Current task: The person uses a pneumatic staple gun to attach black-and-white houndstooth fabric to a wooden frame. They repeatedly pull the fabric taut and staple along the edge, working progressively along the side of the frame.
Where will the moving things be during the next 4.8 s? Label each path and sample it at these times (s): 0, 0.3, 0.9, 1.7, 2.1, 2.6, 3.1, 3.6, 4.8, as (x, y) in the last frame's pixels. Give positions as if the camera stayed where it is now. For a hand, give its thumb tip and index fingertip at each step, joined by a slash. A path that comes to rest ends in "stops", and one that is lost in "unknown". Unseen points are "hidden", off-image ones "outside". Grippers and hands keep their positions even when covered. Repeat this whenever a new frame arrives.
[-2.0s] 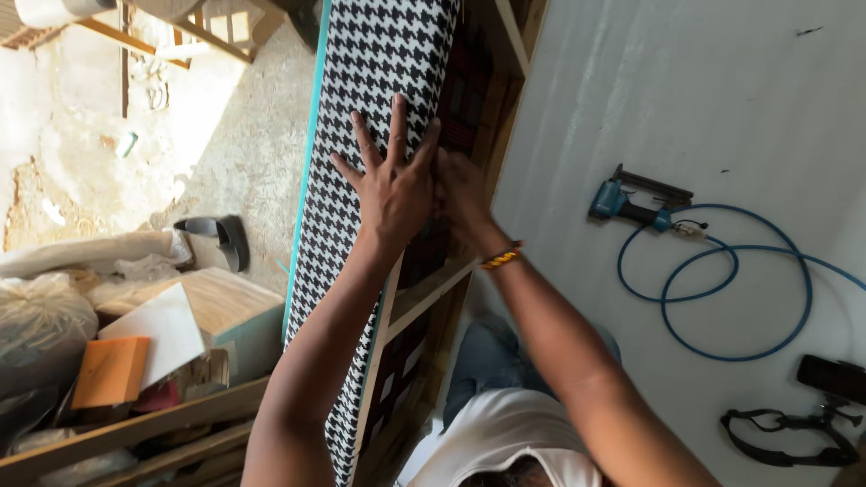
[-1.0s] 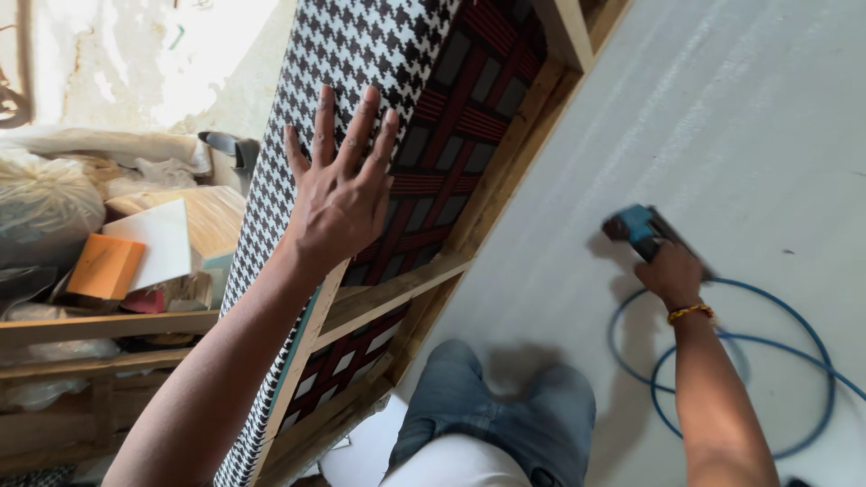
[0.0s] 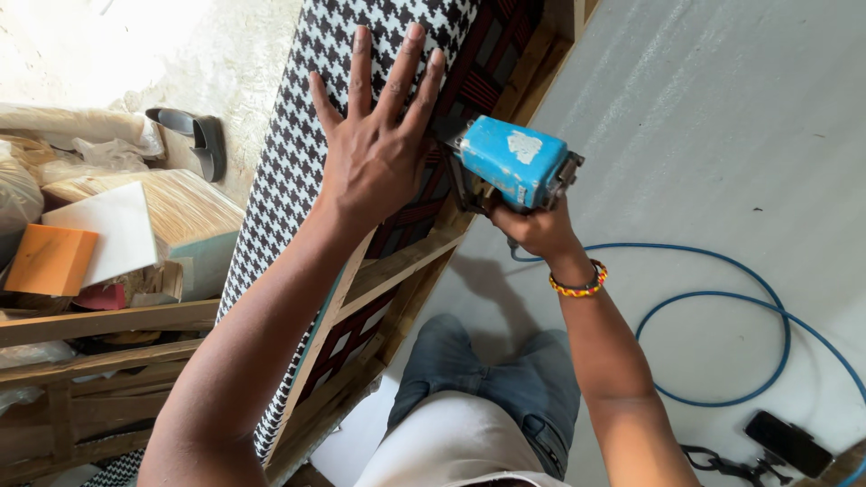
blue pneumatic staple gun: (509, 165) (486, 189) (539, 193) (467, 330) (467, 330) (467, 330) (467, 330) (467, 330) (545, 309)
black-and-white houndstooth fabric: (303, 169) (300, 175) (300, 175) (329, 244) (346, 244) (345, 217) (343, 205) (348, 189) (335, 180)
left hand: (407, 136)/(439, 54) (380, 141)/(437, 54) (422, 146)/(440, 52) (387, 246)/(360, 206) (406, 239)/(397, 240) (395, 247)/(393, 249) (403, 253)/(396, 254) (290, 34)/(335, 13) (390, 191)/(426, 145)
right hand: (493, 204)/(495, 208) (480, 221)/(484, 224) (534, 229)/(545, 216) (451, 206)/(452, 213) (402, 264)/(403, 268) (472, 168)/(474, 178) (413, 163)/(417, 165) (443, 131)/(429, 152) (524, 244)/(532, 252)

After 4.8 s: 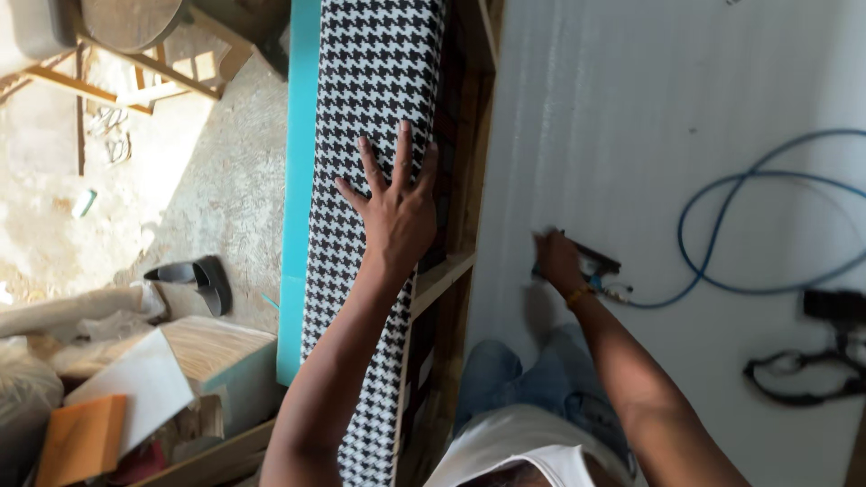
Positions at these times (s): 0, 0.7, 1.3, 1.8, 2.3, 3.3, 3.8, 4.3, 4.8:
blue pneumatic staple gun: (579, 266) (568, 261) (505, 183) (502, 179) (496, 196) (581, 271) (564, 309) stops
black-and-white houndstooth fabric: (363, 216) (336, 245) (330, 253) (326, 256) (326, 259) (331, 276) (351, 309) (358, 321) (367, 320)
left hand: (415, 199)/(432, 150) (410, 186)/(406, 127) (406, 183)/(413, 126) (409, 180)/(414, 122) (414, 189)/(415, 120) (434, 194)/(412, 113) (415, 162)/(382, 120) (431, 288)/(428, 284) (453, 273)/(449, 271)
right hand: (531, 234)/(541, 240) (563, 276)/(570, 266) (477, 198)/(475, 186) (476, 198)/(473, 190) (475, 213)/(473, 190) (585, 288)/(573, 270) (485, 280)/(483, 276) (426, 221)/(423, 224) (429, 177)/(434, 202)

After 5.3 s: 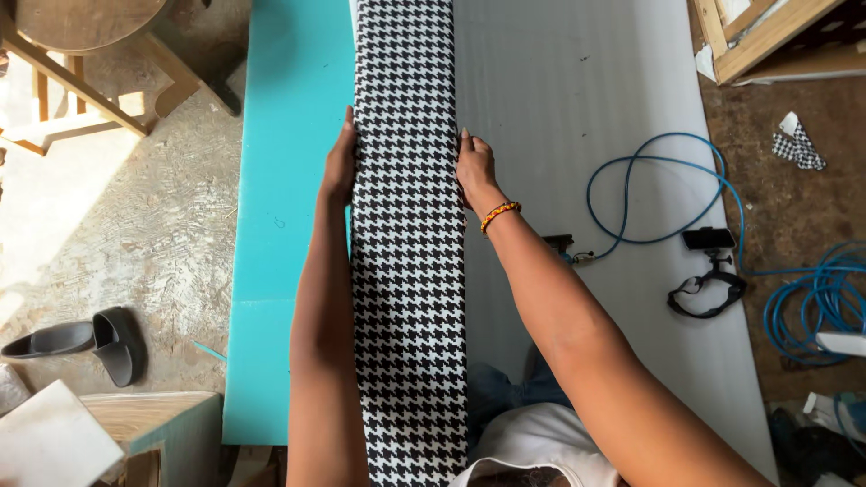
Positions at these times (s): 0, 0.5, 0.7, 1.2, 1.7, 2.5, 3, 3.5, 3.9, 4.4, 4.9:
black-and-white houndstooth fabric: (407, 223) (409, 231) (415, 233) (417, 216) (409, 202) (403, 223) (413, 208) (421, 209) (410, 219) (415, 231) (413, 253)
left hand: (346, 112)/(346, 94) (347, 136)/(350, 135) (347, 163)/(350, 167) (382, 177)/(378, 189) (333, 152)/(344, 161) (335, 150)/(336, 165) (375, 176)/(375, 192) (373, 183)/(369, 190) (350, 129)/(351, 111) (359, 152)/(334, 126) (308, 249)/(337, 235)
right hand: (460, 108)/(444, 134) (462, 111)/(446, 135) (466, 112)/(462, 143) (484, 116)/(473, 133) (488, 115)/(478, 131) (485, 109)/(474, 128) (493, 105)/(482, 120) (499, 105)/(488, 117) (487, 104)/(474, 120) (476, 110)/(460, 122) (479, 111)/(463, 121)

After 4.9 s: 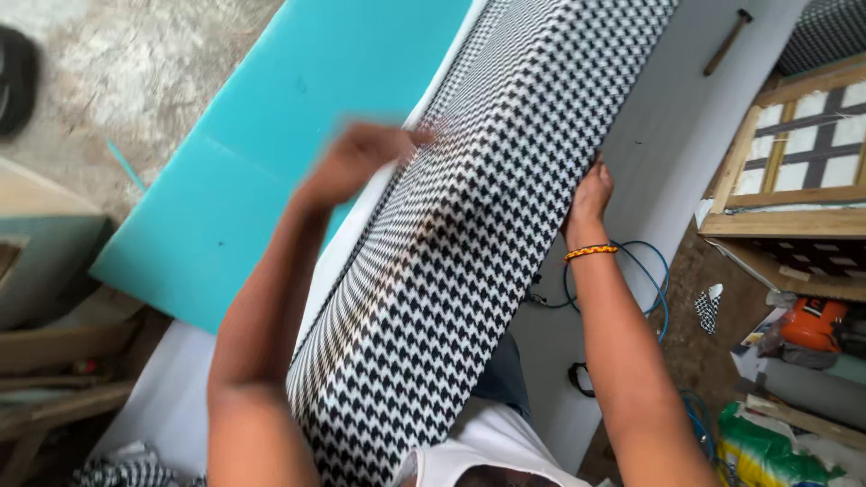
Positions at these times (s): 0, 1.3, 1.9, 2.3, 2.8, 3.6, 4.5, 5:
blue pneumatic staple gun: (532, 288) (532, 288) (532, 288) (532, 288) (532, 288) (532, 288) (510, 274) (597, 200)
black-and-white houndstooth fabric: (467, 223) (457, 250) (468, 258) (471, 221) (515, 169) (498, 147) (499, 164) (503, 179)
left hand: (427, 168)/(452, 171) (454, 396)/(461, 384) (437, 256)/(427, 198) (572, 328)/(588, 281) (536, 27)/(517, 0) (547, 157)/(558, 129) (526, 165)/(542, 122) (522, 167)/(555, 116)
right hand: (604, 140)/(579, 135) (595, 144)/(576, 130) (592, 132)/(567, 122) (592, 127)/(569, 123) (566, 137)/(543, 146) (512, 167)/(492, 176) (493, 296)/(493, 289) (529, 231)/(532, 228)

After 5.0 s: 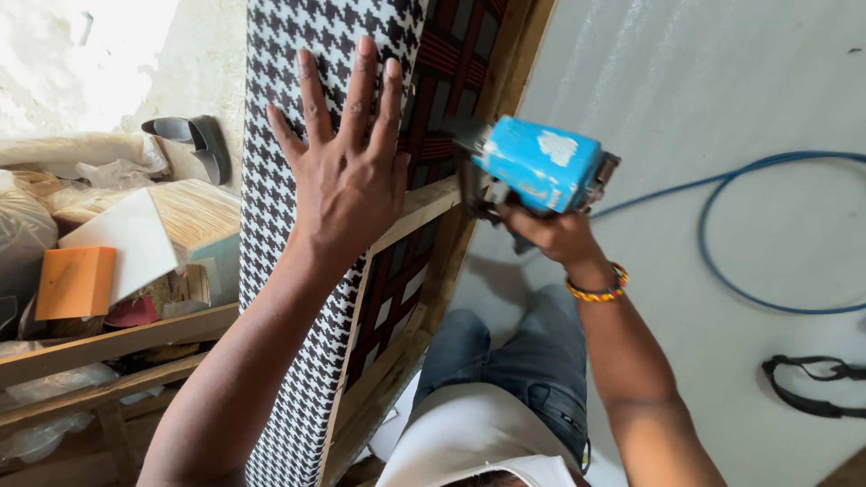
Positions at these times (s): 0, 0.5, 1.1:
blue pneumatic staple gun: (530, 170) (498, 174) (515, 209)
left hand: (399, 152)/(391, 64) (386, 156)/(397, 68) (421, 147)/(377, 44)
right hand: (508, 210)/(508, 206) (475, 215)/(475, 213) (467, 233)/(483, 227)

